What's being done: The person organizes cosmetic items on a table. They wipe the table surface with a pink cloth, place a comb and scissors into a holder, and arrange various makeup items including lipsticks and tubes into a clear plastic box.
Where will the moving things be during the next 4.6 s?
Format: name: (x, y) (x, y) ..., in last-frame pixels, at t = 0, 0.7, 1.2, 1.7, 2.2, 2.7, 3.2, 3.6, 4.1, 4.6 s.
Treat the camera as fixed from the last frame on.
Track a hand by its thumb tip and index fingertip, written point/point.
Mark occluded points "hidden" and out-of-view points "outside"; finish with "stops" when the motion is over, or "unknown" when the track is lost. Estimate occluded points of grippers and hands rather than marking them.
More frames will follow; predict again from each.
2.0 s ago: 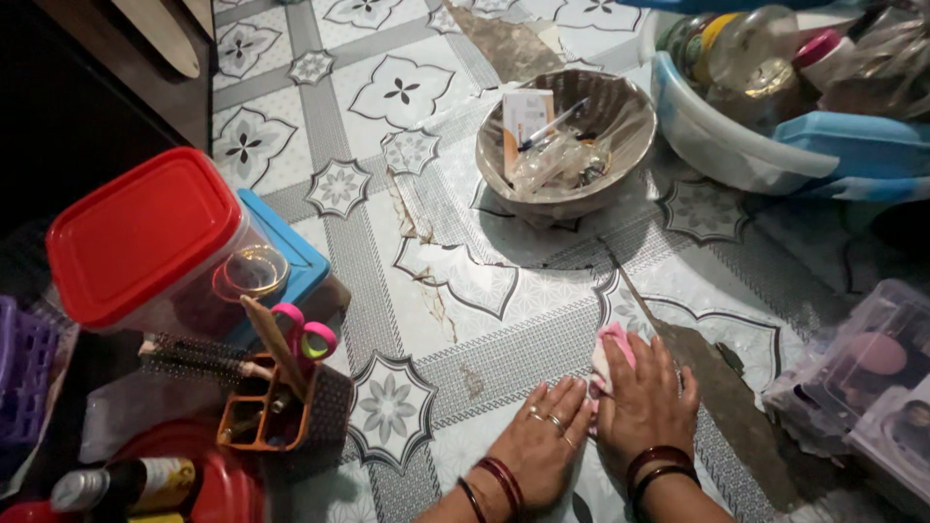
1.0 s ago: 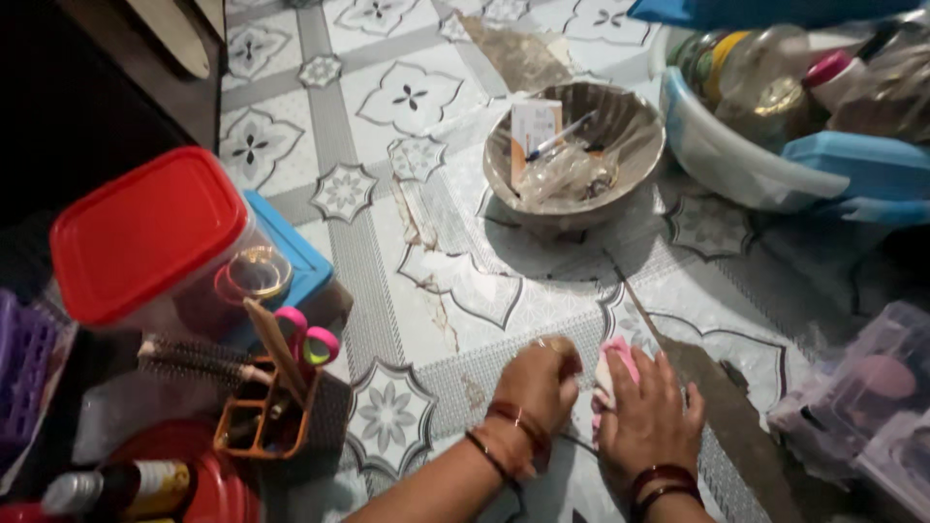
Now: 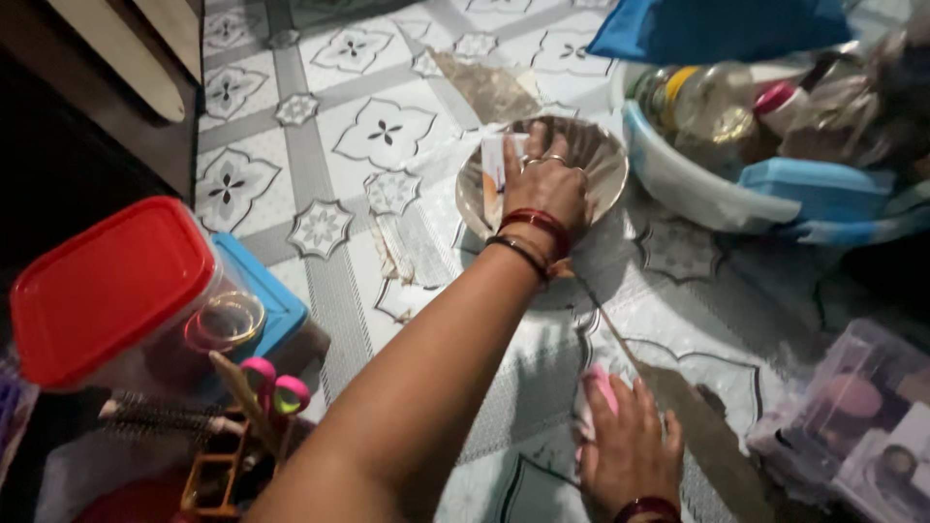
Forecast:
left hand: (575, 179)/(587, 149) (568, 503)/(536, 432) (583, 499)/(562, 423) (532, 370)/(548, 353) (548, 189)/(524, 201) (512, 358)/(548, 317) (532, 485)/(554, 447) (511, 450)/(551, 403) (526, 173)/(517, 171) (488, 355)/(512, 283)

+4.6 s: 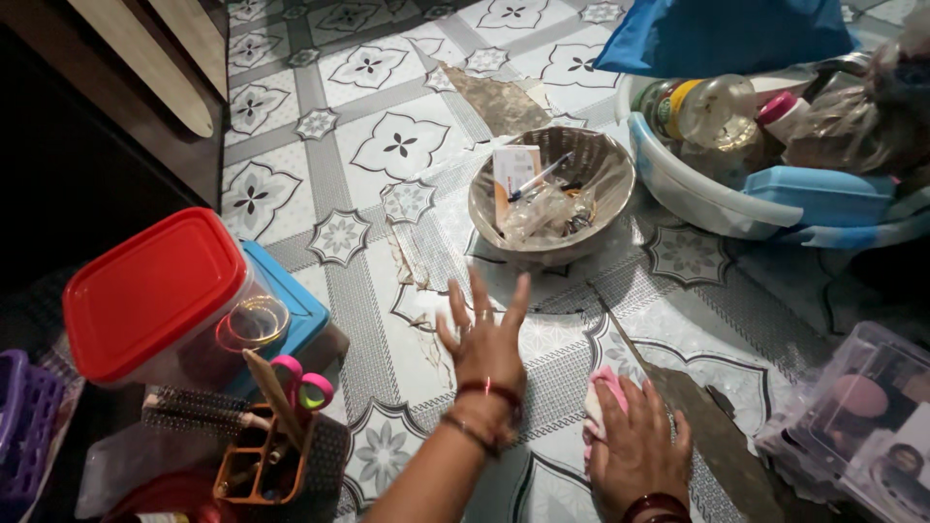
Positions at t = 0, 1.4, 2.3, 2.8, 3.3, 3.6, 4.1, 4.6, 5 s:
pink cloth: (603, 397) (620, 348) (684, 465) (714, 452) (805, 472) stops
clear plastic box with hinged lid: (857, 421) (857, 421) (747, 385) (567, 404) (561, 466) (561, 466) (568, 463) (564, 466) (549, 480)
left hand: (499, 349)/(522, 279) (828, 341)/(823, 296) (660, 361)/(633, 361) (500, 423)/(488, 421) (433, 375)/(419, 350) (481, 383)/(446, 346) (533, 376)/(525, 365) (529, 372)/(510, 363) (499, 408)/(511, 371)
right hand: (599, 440)/(600, 375) (673, 423)/(641, 398) (620, 520)/(612, 492) outside/(686, 491) outside/(674, 472) (679, 507)/(642, 461) (691, 496)/(680, 451) (695, 503)/(692, 444) (640, 498)/(644, 404)

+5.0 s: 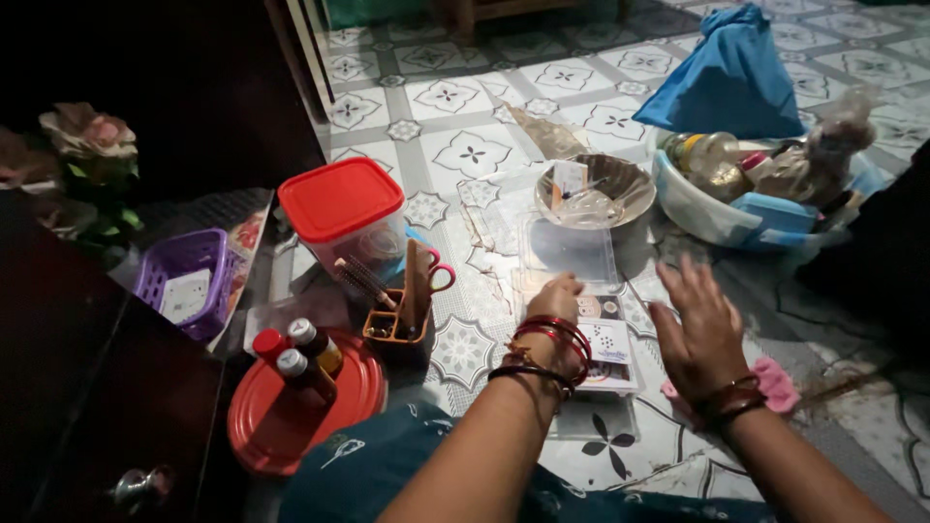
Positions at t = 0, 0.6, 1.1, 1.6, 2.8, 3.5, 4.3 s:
clear plastic box with hinged lid: (593, 343) (547, 347) (556, 338) (556, 336) (555, 335) (562, 330) (559, 339)
white bindi card: (606, 340) (557, 346) (623, 289) (630, 301) stops
crumpled white tissue: hidden hidden (568, 320) (570, 320) (609, 331) (664, 308) (664, 308)
stack of bindi packets with circle print: (606, 375) (606, 375) (606, 375) (606, 375) (606, 375) (577, 350) (609, 253)
left hand: (577, 278)/(578, 272) (540, 300)/(547, 298) (528, 305)/(536, 289) (531, 317)/(542, 303) (548, 351)/(558, 317) (553, 343)/(562, 298) (541, 329)/(532, 284)
right hand: (657, 304)/(663, 261) (550, 365)/(552, 310) (619, 298)/(618, 275) (563, 333)/(582, 311) (588, 335)/(595, 298) (582, 356)/(578, 331) (590, 309)/(598, 261)

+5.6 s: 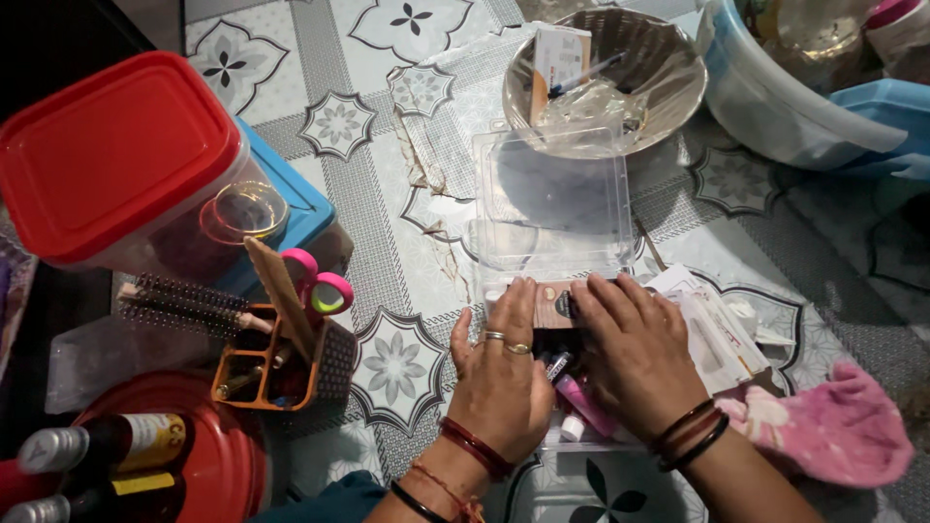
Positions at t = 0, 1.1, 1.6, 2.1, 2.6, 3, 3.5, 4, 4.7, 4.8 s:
clear plastic box with hinged lid: (564, 360) (582, 363) (594, 370) (587, 368) (591, 385) (582, 390) (577, 379) (560, 373) (559, 359) (554, 353)
crumpled white tissue: (748, 317) (748, 317) (752, 320) (784, 325) (523, 299) (306, 357) (307, 377) (299, 377) stops
black and beige BB cream carton: (559, 304) (588, 314) (588, 314) (588, 314) (588, 314) (588, 314) (588, 314) (542, 313) (552, 333) (548, 324)
left hand: (541, 372)/(525, 285) (564, 389)/(534, 301) (571, 400)/(540, 309) (553, 386)/(542, 302) (559, 424)/(568, 351) (549, 410)/(551, 354) (555, 379)/(550, 343) (533, 392)/(533, 320) (534, 383)/(511, 295) (535, 382)/(511, 293)
right hand: (585, 362)/(581, 285) (628, 324)/(621, 266) (759, 350)/(748, 303) (783, 333)/(784, 306) (544, 313)/(539, 275) (263, 407)/(246, 379) (295, 406)/(256, 401) (581, 336)/(555, 292) (576, 307)/(555, 272) (570, 304)/(550, 268)

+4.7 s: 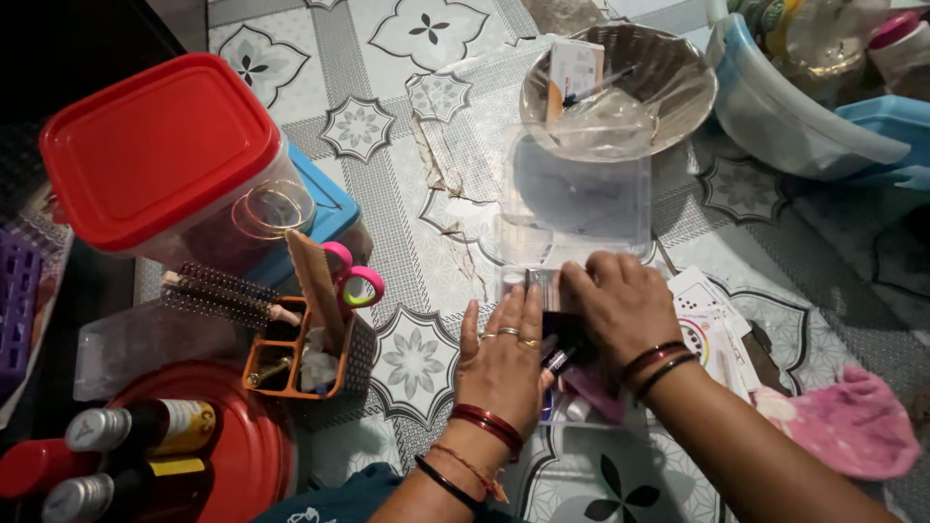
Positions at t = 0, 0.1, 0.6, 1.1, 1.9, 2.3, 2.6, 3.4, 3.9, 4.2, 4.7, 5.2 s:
clear plastic box with hinged lid: (574, 349) (569, 343) (576, 344) (592, 338) stops
black and beige BB cream carton: (570, 323) (567, 313) (713, 281) (742, 307) (813, 320) stops
small round pink jar: hidden hidden (550, 332) (582, 323) (605, 337) (606, 328) (685, 268) hidden hidden (694, 275) stops
small white and pink bottle: hidden hidden hidden hidden hidden hidden hidden hidden (566, 292) (592, 302) (621, 296) (787, 277)
left hand: (550, 372)/(531, 287) (551, 371)/(530, 284) (548, 360)/(540, 280) (564, 325)/(555, 294) (573, 309)/(589, 335) (583, 331)/(581, 319) (569, 359)/(586, 312) (523, 335)/(529, 282) (551, 306)/(552, 284) (556, 299)/(569, 294) (570, 321)/(564, 290) (560, 355)/(568, 317)
right hand: (591, 300)/(571, 266) (585, 296)/(567, 262) (709, 329)/(731, 262) (723, 335)/(736, 304) (617, 369)/(610, 315) (619, 358)/(622, 307) (694, 291)/(699, 257) (679, 309)/(664, 269) (631, 327)/(627, 278) (612, 333)/(612, 299) (630, 321)/(638, 296) (785, 275)/(810, 277)

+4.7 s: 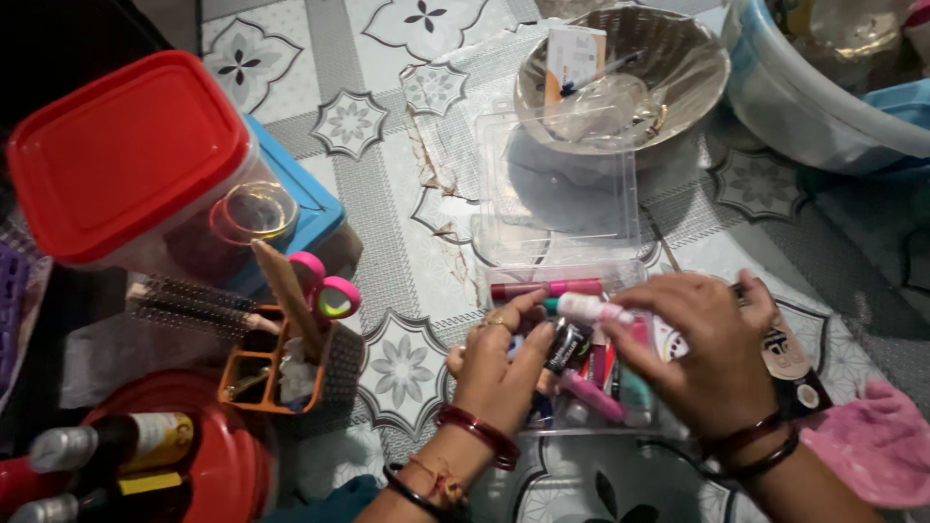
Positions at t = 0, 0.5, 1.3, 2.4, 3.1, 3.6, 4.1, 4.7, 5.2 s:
clear plastic box with hinged lid: (570, 349) (570, 349) (569, 345) (559, 347) (546, 345) (549, 352) stops
small white and pink bottle: (594, 309) (794, 283) (795, 303) stops
black makeup tube with beige end: (564, 350) (564, 350) (542, 356) (637, 301) hidden hidden (647, 303) stops
teal and pink tube: (635, 389) (635, 389) (635, 389) (635, 389) (635, 389) (601, 375) (622, 383) (682, 359) (682, 359)
bright pink lip balm tube: (591, 395) (591, 395) (591, 395) (591, 395) (591, 395) (564, 404) (564, 376) (590, 348) (660, 313)
left hand: (547, 333)/(543, 299) (539, 369)/(548, 327) (507, 343)/(496, 271) (487, 347)/(489, 275) (551, 384)/(574, 372) (536, 386)/(545, 379) (562, 388)/(554, 364) (553, 357)/(562, 339) (507, 340)/(521, 310)
right hand: (612, 334)/(622, 306) (793, 279)/(822, 281) (587, 370)/(550, 325) (671, 329)/(679, 327) (603, 354)/(594, 311) (577, 380)/(598, 311) (649, 380)/(640, 359) (740, 347)/(750, 323) (671, 330)/(681, 323)

